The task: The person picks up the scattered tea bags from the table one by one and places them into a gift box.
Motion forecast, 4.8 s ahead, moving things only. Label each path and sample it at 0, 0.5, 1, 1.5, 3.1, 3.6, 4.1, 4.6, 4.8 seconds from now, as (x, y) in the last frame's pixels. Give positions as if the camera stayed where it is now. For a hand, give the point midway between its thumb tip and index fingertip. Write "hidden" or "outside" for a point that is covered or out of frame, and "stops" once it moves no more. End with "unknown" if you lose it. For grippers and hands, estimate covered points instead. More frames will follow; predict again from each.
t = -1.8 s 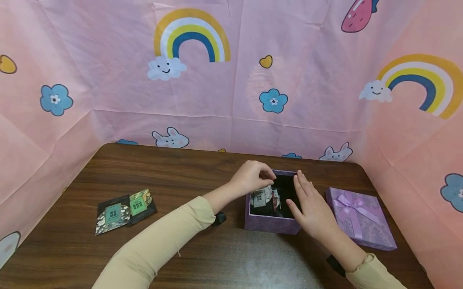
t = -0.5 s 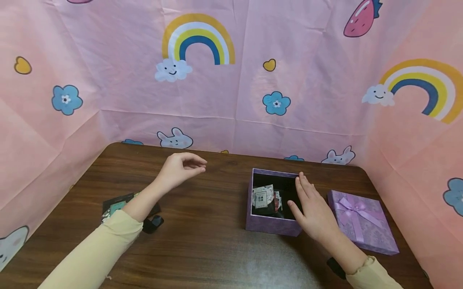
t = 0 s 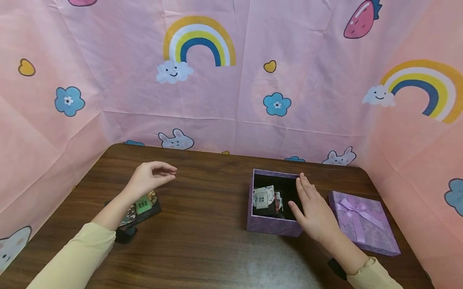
green and yellow tea bag: (147, 206) (147, 206) (147, 206) (147, 205) (165, 199) (179, 193) (194, 187) (217, 180) (228, 177)
left hand: (169, 174) (153, 180) (144, 188) (146, 196) (169, 184) (180, 179) (193, 172) (217, 164) (228, 161)

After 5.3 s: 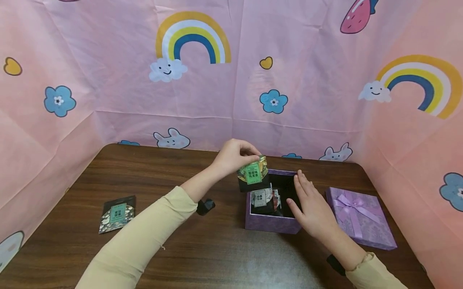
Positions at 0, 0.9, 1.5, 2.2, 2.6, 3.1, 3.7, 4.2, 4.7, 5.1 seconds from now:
green and yellow tea bag: (253, 174) (266, 191) (264, 197) stops
left hand: (253, 158) (267, 176) (266, 180) (262, 178) (248, 177) (210, 173) (164, 176) (123, 180) (105, 189) (98, 202)

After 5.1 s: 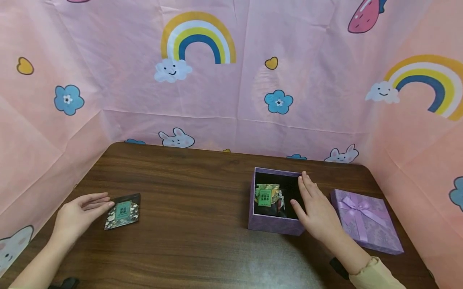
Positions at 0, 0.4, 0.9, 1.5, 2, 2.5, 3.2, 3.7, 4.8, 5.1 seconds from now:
teal floral tea bag: (123, 211) (123, 212) (121, 212) (119, 210) (119, 211) (121, 209) (131, 205) (146, 193) (197, 163) (218, 163)
left hand: (105, 199) (111, 205) (115, 205) (113, 212) (111, 207) (108, 214) (117, 202) (134, 183) (195, 146) (218, 143)

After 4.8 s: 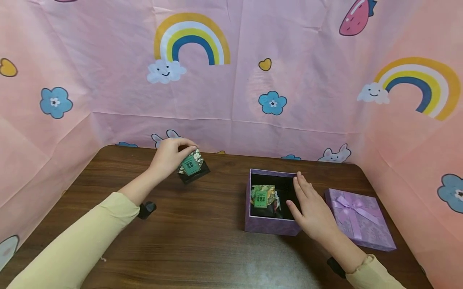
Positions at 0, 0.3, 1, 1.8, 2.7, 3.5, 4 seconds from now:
teal floral tea bag: (192, 165) (214, 165) (260, 172) (268, 188) (268, 199) (264, 203) (264, 203)
left hand: (190, 148) (213, 145) (261, 153) (272, 173) (273, 184) stops

